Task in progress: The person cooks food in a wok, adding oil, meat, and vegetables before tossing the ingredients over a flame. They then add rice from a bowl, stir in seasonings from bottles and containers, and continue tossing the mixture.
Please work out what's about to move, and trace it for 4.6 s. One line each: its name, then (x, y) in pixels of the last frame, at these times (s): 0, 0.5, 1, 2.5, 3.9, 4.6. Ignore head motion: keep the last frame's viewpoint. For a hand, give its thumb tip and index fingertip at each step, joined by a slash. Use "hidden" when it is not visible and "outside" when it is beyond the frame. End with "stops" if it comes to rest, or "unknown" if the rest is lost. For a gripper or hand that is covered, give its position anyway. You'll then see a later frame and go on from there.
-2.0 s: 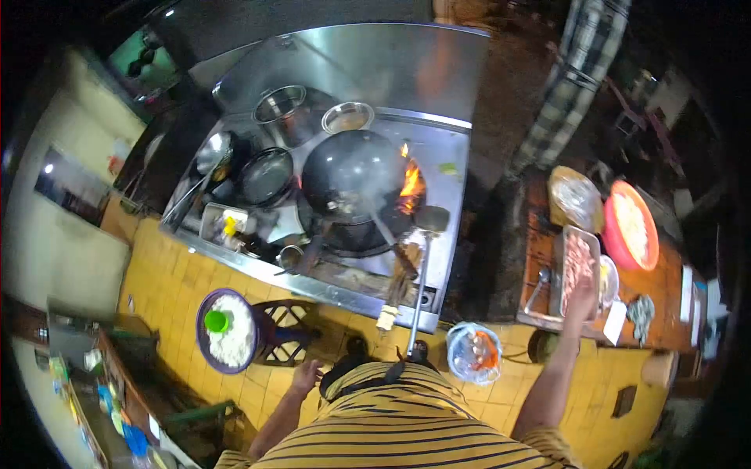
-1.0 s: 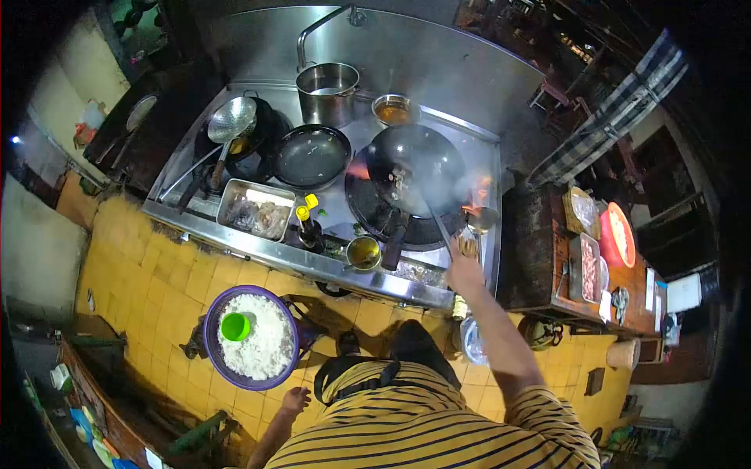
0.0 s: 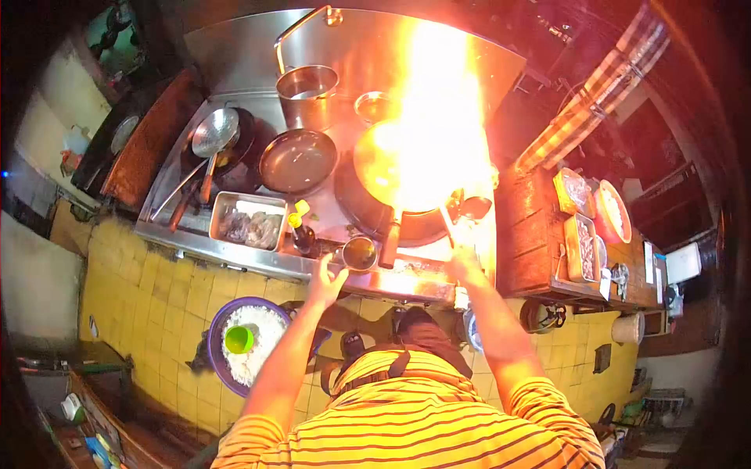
long metal ladle with dark grip: (444, 213) (441, 214) (451, 183) (426, 218) (465, 203) (435, 225)
steel oil mug: (359, 253) (360, 254) (351, 262) (317, 299) (338, 285) (339, 277)
left hand: (344, 273)/(331, 259) (359, 267)/(347, 271) (355, 278)/(357, 287) (316, 315)/(317, 320) (341, 304)/(343, 310) (338, 293)/(339, 303)
right hand: (462, 261)/(461, 265) (467, 256)/(464, 252) (487, 235)/(485, 213) (463, 275)/(464, 249) (496, 261)/(495, 239) (483, 283)/(480, 263)

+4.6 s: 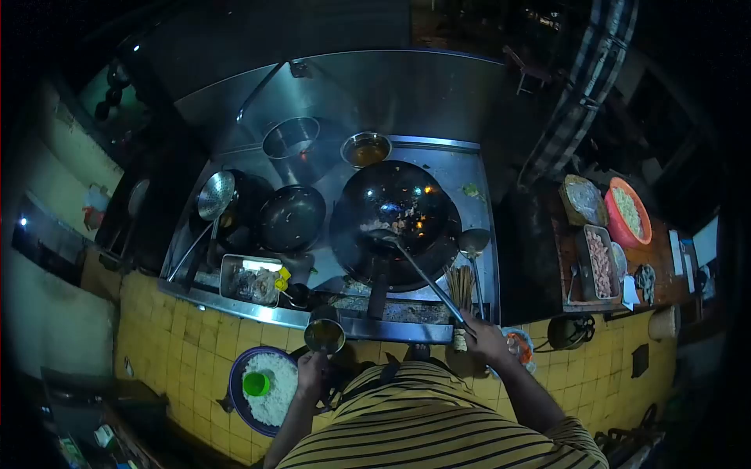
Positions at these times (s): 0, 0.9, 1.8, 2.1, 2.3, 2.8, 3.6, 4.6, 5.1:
long metal ladle with dark grip: (420, 272) (458, 256) (419, 246) (418, 260) (404, 257) (422, 240) (442, 241) (434, 253) (434, 253)
steel oil mug: (324, 334) (380, 140) (341, 256) (339, 291) (340, 292) (336, 302) stops
left hand: (323, 349)/(324, 358) (371, 160)/(362, 163) (341, 271)/(341, 281) (338, 303)/(338, 311) (338, 302)/(339, 311) (321, 316)/(328, 319) (351, 381)/(359, 387) (448, 334)/(448, 349) (445, 390)/(446, 396)
right hand: (468, 331)/(465, 309) (490, 317)/(493, 294) (443, 309)/(443, 288) (448, 320)/(445, 294) (429, 316)/(429, 290) (443, 291)/(445, 275) (466, 275)/(472, 277) (628, 225)/(629, 221) (634, 214)/(634, 215)

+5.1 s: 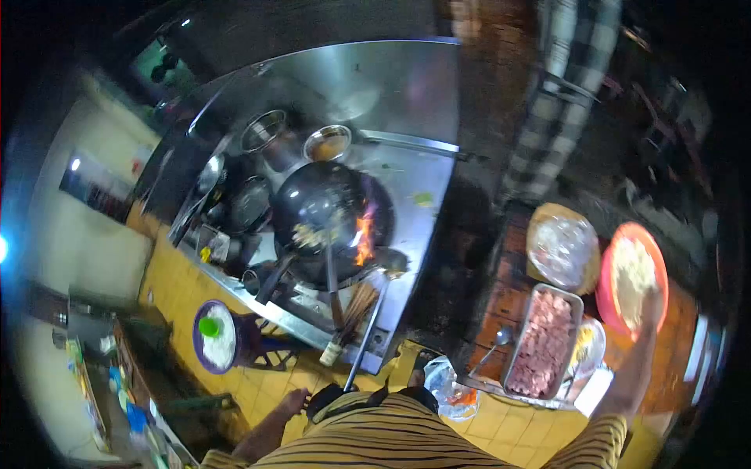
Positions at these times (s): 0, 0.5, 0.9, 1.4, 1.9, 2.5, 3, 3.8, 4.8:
long metal ladle with dark grip: (331, 267) (331, 267) (331, 267) (286, 258) (282, 262) hidden hidden hidden hidden
small green plastic bowl: (210, 327) (210, 327) (210, 327) (210, 327) (210, 327) (210, 327) (198, 326) (211, 352) (208, 333)
handful of shredded vegetables: (647, 293) (568, 230) (277, 227) hidden hidden hidden hidden hidden hidden
left hand: (303, 389)/(311, 396) (295, 410)/(302, 418) (249, 391)/(258, 395) (242, 392)/(250, 399) (235, 378)/(245, 382) (210, 376)/(217, 379) (214, 366)/(209, 366) (215, 363)/(209, 367) (189, 344)/(191, 342)
right hand: (652, 286)/(653, 287) (572, 235)/(575, 221) (318, 215)/(326, 202) (311, 321)/(309, 290) (308, 320)/(309, 289) (260, 291)/(265, 284) (198, 319)/(194, 315) (209, 352)/(204, 346) (196, 334)/(199, 329)

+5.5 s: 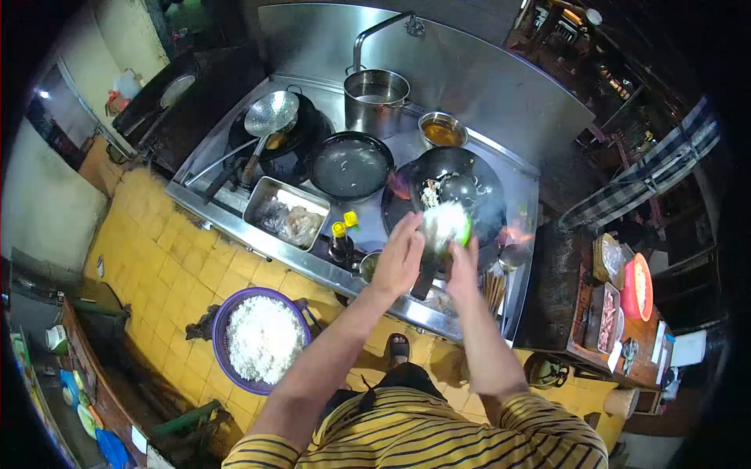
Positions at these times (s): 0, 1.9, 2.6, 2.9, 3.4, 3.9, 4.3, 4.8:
black wok with handle: (455, 192) (455, 192) (461, 198) (465, 227) (463, 224) (462, 215) (466, 201) (471, 199)
long metal ladle with dark grip: hidden (494, 245) (489, 257) (526, 249) (499, 293) (516, 259) (492, 234) (493, 233)
small green plastic bowl: (449, 227) (238, 337) stops
left hand: (420, 237)/(417, 215) (373, 349)/(378, 352) (445, 273)/(446, 276) (437, 325)/(431, 333) (438, 327)/(437, 330) (446, 304)/(444, 306) (446, 285)/(447, 292) (444, 272)/(449, 278)
right hand: (453, 242)/(461, 218) (508, 307)/(510, 290) (512, 316)/(513, 300) (552, 326)/(554, 303) (537, 361)/(540, 332) (544, 345)/(545, 320) (508, 292)/(505, 277) (519, 285)/(515, 276)

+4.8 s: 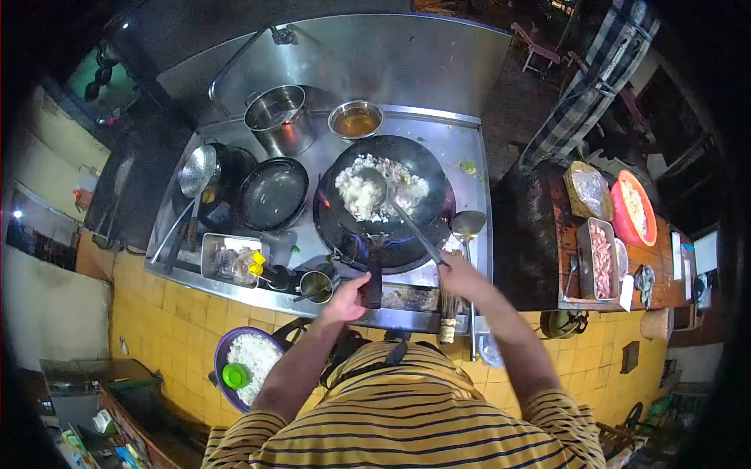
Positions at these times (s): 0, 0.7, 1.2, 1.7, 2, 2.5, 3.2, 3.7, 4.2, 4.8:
black wok with handle: (384, 186) (367, 223) (350, 245) (360, 220) (369, 202) (374, 190) (374, 190) (373, 196) (354, 235) (346, 234)
long metal ladle with dark grip: (406, 219) (424, 236) (401, 294) (422, 254) (407, 233) (424, 216) (416, 206) (391, 233) (398, 300) (385, 266)
left hand: (367, 276)/(378, 279) (357, 324)/(361, 320) (352, 356)/(351, 355) (366, 327)/(368, 330) (371, 291)/(379, 295) (319, 373)/(333, 366) (352, 295)/(364, 300) (376, 279)/(380, 281) (359, 319)/(360, 318) (358, 322)/(355, 326)
right hand: (452, 267)/(449, 256) (483, 308)/(481, 282) (456, 365)/(452, 327) (483, 336)/(480, 306) (442, 280)/(437, 265) (468, 273)/(467, 253) (445, 268)/(445, 253) (435, 288)/(435, 268) (464, 371)/(461, 333) (438, 340)/(436, 306)

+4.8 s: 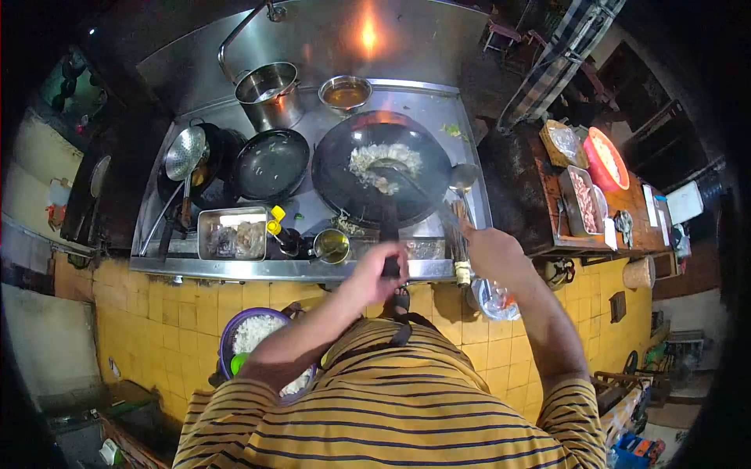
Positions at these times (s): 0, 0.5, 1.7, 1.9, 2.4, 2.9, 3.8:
black wok with handle: (383, 168) (387, 158) (382, 135) stops
long metal ladle with dark grip: (422, 193) (436, 179) (431, 123) (428, 122) (409, 130) (398, 110) (414, 104)
left hand: (402, 252)/(400, 257) (404, 275)/(400, 274) (347, 352)/(355, 349) (339, 332)/(347, 332) (323, 337)/(336, 337) (311, 333)/(325, 334) (336, 276)/(351, 279)
right hand: (483, 253)/(473, 225) (497, 238)/(490, 214) (438, 107)/(445, 115) (439, 103)/(447, 108) (431, 107)/(440, 111) (418, 85)/(426, 86) (429, 79)/(436, 81)

